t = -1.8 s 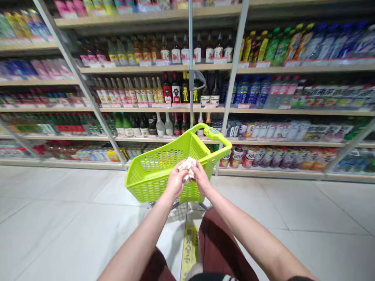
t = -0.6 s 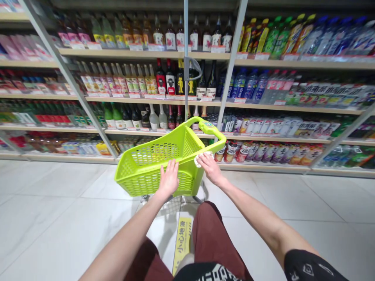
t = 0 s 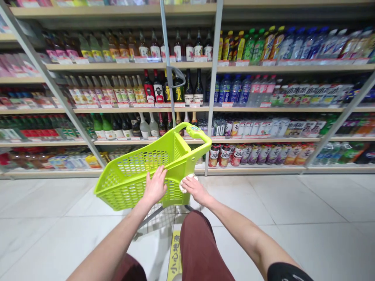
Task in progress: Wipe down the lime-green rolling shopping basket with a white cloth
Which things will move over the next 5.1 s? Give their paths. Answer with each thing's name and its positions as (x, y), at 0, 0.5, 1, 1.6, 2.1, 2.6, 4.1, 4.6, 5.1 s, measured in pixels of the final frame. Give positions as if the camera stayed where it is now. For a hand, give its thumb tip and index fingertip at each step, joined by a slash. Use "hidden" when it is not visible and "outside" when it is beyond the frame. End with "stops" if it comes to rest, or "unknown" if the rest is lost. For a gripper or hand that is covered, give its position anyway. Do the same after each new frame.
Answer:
white cloth: (185, 183) (187, 180) (190, 169) (189, 171) (194, 151) (200, 147) (178, 153) (177, 158) (173, 159)
left hand: (163, 184)/(167, 170) (176, 186)/(182, 172) (177, 185)/(183, 171) (177, 183)/(182, 168) (171, 177)/(171, 160) (172, 179)/(174, 162) (158, 183)/(159, 167) (159, 185)/(158, 169) (154, 187)/(155, 170)
right hand: (189, 187)/(181, 185) (188, 187)/(181, 182) (192, 179)/(185, 171) (191, 179)/(184, 173) (197, 159)/(192, 149) (204, 155)/(200, 144) (181, 158)/(175, 155) (172, 167)/(166, 163) (171, 169)/(163, 165)

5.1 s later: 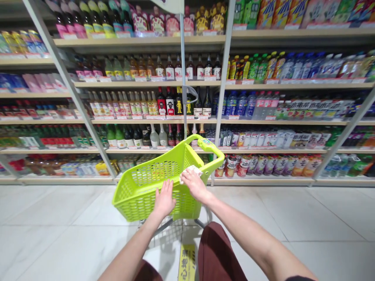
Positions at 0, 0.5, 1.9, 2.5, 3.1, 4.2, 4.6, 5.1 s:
white cloth: (189, 172) (183, 175) (151, 188) (177, 175) (197, 165) (171, 179) (140, 187) (124, 211)
left hand: (172, 199)/(172, 182) (184, 184)/(182, 169) (143, 197)/(150, 187) (177, 183)/(178, 171) (169, 198)/(169, 181) (141, 209)/(140, 192) (113, 216)/(121, 200) (98, 226)/(112, 204)
right hand: (188, 182)/(180, 178) (184, 179)/(179, 175) (187, 182)/(183, 174) (175, 182)/(180, 168) (201, 170)/(195, 164) (173, 185)/(168, 182) (146, 194)/(137, 190) (124, 223)/(118, 222)

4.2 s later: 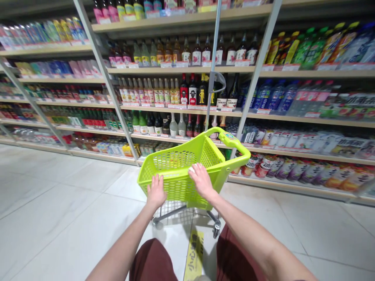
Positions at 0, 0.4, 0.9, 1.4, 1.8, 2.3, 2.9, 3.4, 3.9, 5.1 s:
white cloth: (192, 169) (164, 172) (148, 191) (158, 185) (160, 181) (172, 187) (182, 183) (196, 190) (207, 196) (216, 177)
left hand: (163, 192)/(162, 176) (140, 193)/(146, 180) (128, 199)/(139, 183) (136, 211)/(142, 193) (144, 212)/(148, 194) (154, 213)/(159, 196) (168, 207)/(171, 190) (176, 208)/(181, 192) (189, 209)/(195, 195) (195, 199)/(198, 183)
right hand: (195, 176)/(190, 172) (169, 180)/(161, 175) (148, 201)/(143, 199) (154, 197)/(149, 197) (158, 195)/(151, 193) (171, 199)/(164, 197) (182, 196)/(175, 193) (195, 203)/(188, 200) (206, 208)/(199, 204) (219, 185)/(213, 179)

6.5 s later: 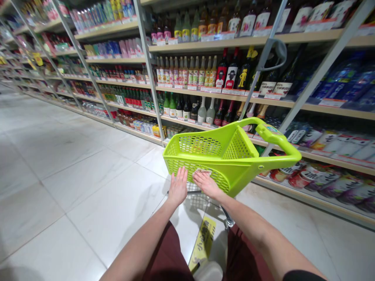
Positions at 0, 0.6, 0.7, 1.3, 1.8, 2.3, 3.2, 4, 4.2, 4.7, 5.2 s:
lime-green rolling shopping basket: (217, 159) (218, 162) (219, 163) (219, 162) (219, 164) (228, 164) (224, 162) (235, 162) (235, 161) (237, 156) (235, 156)
white cloth: (203, 173) (185, 174) (180, 168) (166, 158) (208, 164) (284, 161) (247, 169) (264, 169) (239, 174) (238, 173) (222, 183)
left hand: (183, 186)/(187, 171) (169, 186)/(172, 170) (165, 185)/(167, 169) (155, 180)/(155, 164) (181, 162)/(179, 157) (192, 175)/(190, 174) (202, 189)/(206, 181) (221, 199)/(223, 195) (224, 195)/(224, 191) (217, 191)/(216, 176) (207, 184)/(214, 175)
right hand: (198, 183)/(192, 180) (180, 184)/(176, 181) (174, 179)/(169, 176) (164, 171)/(160, 167) (215, 170)/(206, 163) (294, 169)/(285, 160) (253, 178)/(246, 170) (267, 178)/(259, 168) (243, 185)/(236, 176) (244, 187)/(235, 175) (222, 193)/(215, 183)

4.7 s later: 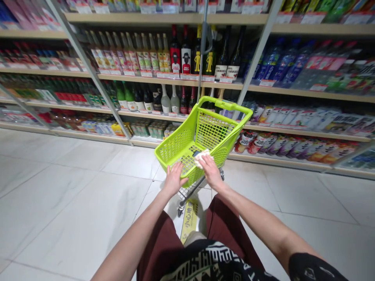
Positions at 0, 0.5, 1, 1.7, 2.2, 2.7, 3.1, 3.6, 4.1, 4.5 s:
lime-green rolling shopping basket: (200, 142) (199, 142) (203, 143) (203, 143) (205, 144) (201, 142) (202, 142) (201, 142) (199, 143) (193, 149)
white cloth: (201, 158) (190, 170) (191, 184) (193, 188) (205, 160) (193, 170) (189, 171) (193, 164) (202, 160) (214, 147)
left hand: (186, 178)/(184, 165) (176, 174)/(182, 164) (185, 187)/(184, 179) (193, 179)/(198, 182) (181, 175)/(180, 162) (171, 172)/(172, 161) (172, 172)/(171, 159) (180, 171)/(179, 157) (176, 164)/(174, 160) (173, 171)/(171, 168)
right hand: (207, 169)/(198, 161) (191, 178)/(184, 172) (197, 185)/(191, 182) (190, 197)/(188, 186) (207, 168)/(201, 161) (197, 175)/(190, 171) (189, 179)/(183, 176) (195, 172)/(188, 169) (205, 166)/(198, 162) (217, 153)/(214, 143)

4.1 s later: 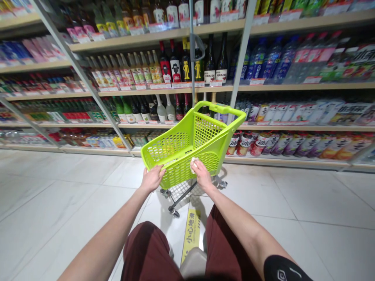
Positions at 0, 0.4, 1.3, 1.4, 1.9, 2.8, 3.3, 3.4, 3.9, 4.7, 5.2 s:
lime-green rolling shopping basket: (190, 147) (183, 153) (179, 153) (179, 152) (178, 151) (178, 148) stops
white cloth: (194, 164) (204, 148) (198, 159) (190, 166) (183, 174) (165, 182) (165, 185) (161, 174) (159, 192) (168, 205) (164, 207)
left hand: (164, 170)/(164, 166) (160, 177)/(160, 175) (172, 187)/(168, 176) (176, 185)/(171, 175) (158, 188)/(162, 172) (168, 181)/(170, 177) (159, 199)/(162, 189) (153, 197)/(153, 190) (160, 203)/(160, 194) (171, 208)/(171, 197) (169, 206)/(166, 200)
right hand: (198, 171)/(190, 166) (208, 155)/(204, 144) (201, 166)/(192, 162) (194, 177)/(186, 170) (185, 183)/(177, 179) (171, 186)/(166, 177) (171, 190)/(161, 187) (165, 183)/(157, 182) (166, 195)/(157, 193) (172, 197)/(169, 197) (162, 224)/(159, 205)

